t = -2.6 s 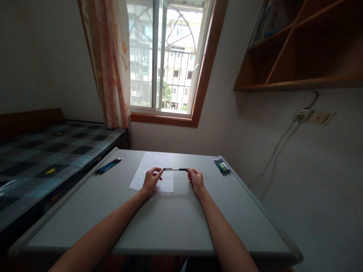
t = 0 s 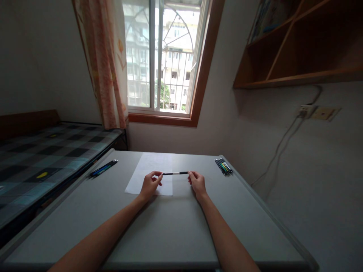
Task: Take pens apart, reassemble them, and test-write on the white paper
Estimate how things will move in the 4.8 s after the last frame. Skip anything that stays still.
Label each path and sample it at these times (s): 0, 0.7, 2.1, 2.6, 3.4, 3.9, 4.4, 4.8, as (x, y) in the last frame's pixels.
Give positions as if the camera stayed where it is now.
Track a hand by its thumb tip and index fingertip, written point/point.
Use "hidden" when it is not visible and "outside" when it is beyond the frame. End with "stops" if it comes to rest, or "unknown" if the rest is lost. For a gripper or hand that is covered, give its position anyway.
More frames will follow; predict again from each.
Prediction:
left hand: (163, 175)/(163, 175) (164, 175)/(164, 181) (163, 174)/(163, 173) (163, 174)/(163, 174) (162, 174)/(162, 179) (161, 173)/(160, 182) (164, 175)/(164, 176) (164, 175)/(163, 176)

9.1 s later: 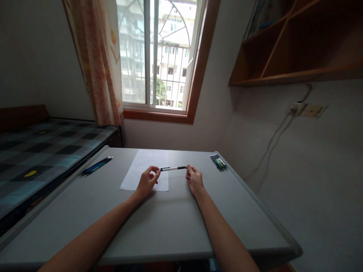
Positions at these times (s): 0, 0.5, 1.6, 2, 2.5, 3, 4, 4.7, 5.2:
black and white ballpoint pen: (174, 168) (172, 169) (162, 175) (160, 177) (158, 177) (156, 175) (154, 177) stops
small silver pen tip cone: hidden hidden hidden hidden hidden (171, 177) (171, 177) (178, 166) (176, 160)
left hand: (160, 172)/(159, 171) (159, 171)/(158, 175) (161, 178)/(162, 175) (160, 178)/(164, 174) (161, 178)/(162, 177) (163, 179)/(162, 176) (164, 177)/(157, 182) stops
right hand: (187, 165)/(187, 169) (187, 165)/(187, 169) (175, 175)/(174, 174) (174, 177)/(172, 177) (175, 175)/(172, 173) (172, 178)/(170, 176) (172, 177)/(170, 177) (179, 166)/(176, 166) (178, 161)/(175, 161)

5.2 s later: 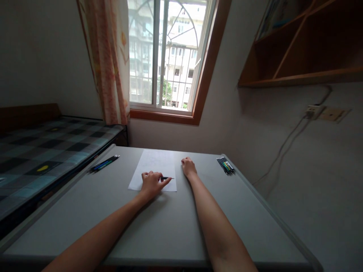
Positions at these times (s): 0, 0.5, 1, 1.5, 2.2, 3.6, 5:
right hand: (183, 162)/(181, 163) (180, 163)/(177, 159) (180, 170)/(177, 166) (181, 172)/(178, 171) (175, 179)/(173, 177) (178, 175)/(178, 178) (177, 177)/(177, 178)

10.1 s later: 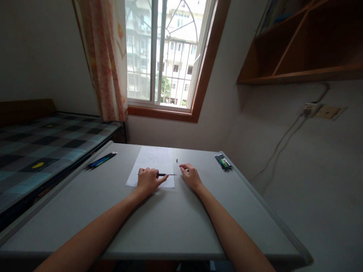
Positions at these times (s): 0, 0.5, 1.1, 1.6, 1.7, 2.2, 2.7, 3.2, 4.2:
tiny metal pen spring: hidden hidden hidden hidden hidden hidden (175, 172) (176, 171) (183, 166)
right hand: (181, 168)/(178, 168) (178, 175)/(181, 168) (178, 175)/(180, 168) (182, 168)/(178, 167) (180, 167)/(177, 167) (176, 171)/(175, 173) (177, 172)/(176, 174) (178, 172)/(177, 173) (186, 166)/(185, 168)

